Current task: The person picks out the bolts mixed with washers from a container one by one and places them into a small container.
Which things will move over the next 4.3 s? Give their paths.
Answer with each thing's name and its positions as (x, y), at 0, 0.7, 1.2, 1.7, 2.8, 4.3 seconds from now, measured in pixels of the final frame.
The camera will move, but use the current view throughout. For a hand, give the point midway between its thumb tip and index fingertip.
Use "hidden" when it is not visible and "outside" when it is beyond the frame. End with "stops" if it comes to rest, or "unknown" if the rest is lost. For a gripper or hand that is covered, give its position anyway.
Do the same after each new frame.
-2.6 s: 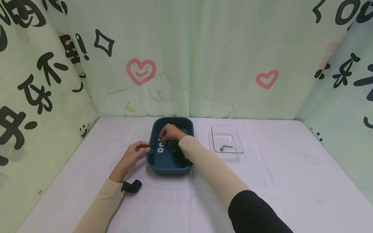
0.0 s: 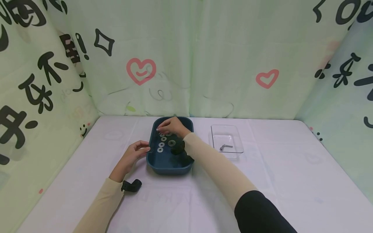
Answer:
short silver bolt: (157, 131) (165, 125) (174, 124) (185, 124) (215, 123) (234, 131)
right hand: (164, 129) (171, 124) (180, 122) (191, 122) (219, 121) (238, 128)

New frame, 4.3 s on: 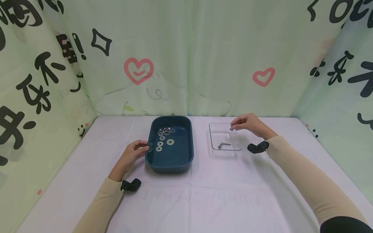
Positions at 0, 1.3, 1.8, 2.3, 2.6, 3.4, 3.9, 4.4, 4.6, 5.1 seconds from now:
short silver bolt: (231, 129) (223, 135) stops
right hand: (236, 126) (234, 124) (232, 123) (227, 119) (221, 116) (195, 113) (179, 116) (171, 122) (170, 124) (170, 129)

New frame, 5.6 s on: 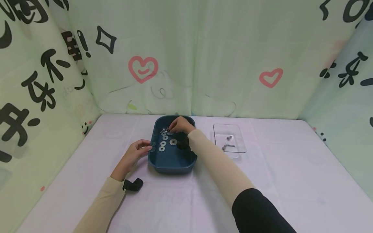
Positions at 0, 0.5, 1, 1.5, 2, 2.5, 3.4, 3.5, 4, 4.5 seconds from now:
right hand: (176, 131) (175, 131) (173, 133) (168, 134) (165, 136) (164, 136) (163, 132) (163, 131) (166, 128) (167, 129)

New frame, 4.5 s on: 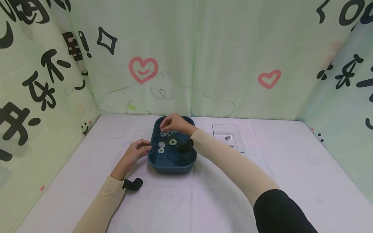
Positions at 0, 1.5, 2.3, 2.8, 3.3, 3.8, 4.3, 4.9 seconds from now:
silver bolt: (161, 132) (183, 136) (209, 132) (227, 127) (232, 131) (235, 133) (230, 143) (230, 143)
right hand: (167, 130) (188, 135) (213, 130) (231, 126) (236, 130) (239, 130) (239, 129) (236, 128)

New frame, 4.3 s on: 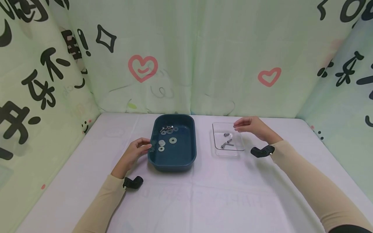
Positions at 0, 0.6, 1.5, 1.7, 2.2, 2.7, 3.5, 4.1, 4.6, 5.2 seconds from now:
right hand: (239, 127) (236, 126) (210, 114) (202, 112) (182, 112) (169, 119) (168, 126) (170, 127) stops

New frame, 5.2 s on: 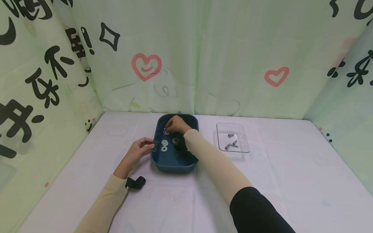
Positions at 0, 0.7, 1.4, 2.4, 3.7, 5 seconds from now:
silver bolt: (165, 130) (163, 131) (162, 134) (161, 131) (163, 125) (182, 124)
right hand: (172, 129) (170, 130) (168, 132) (166, 129) (168, 123) (188, 123)

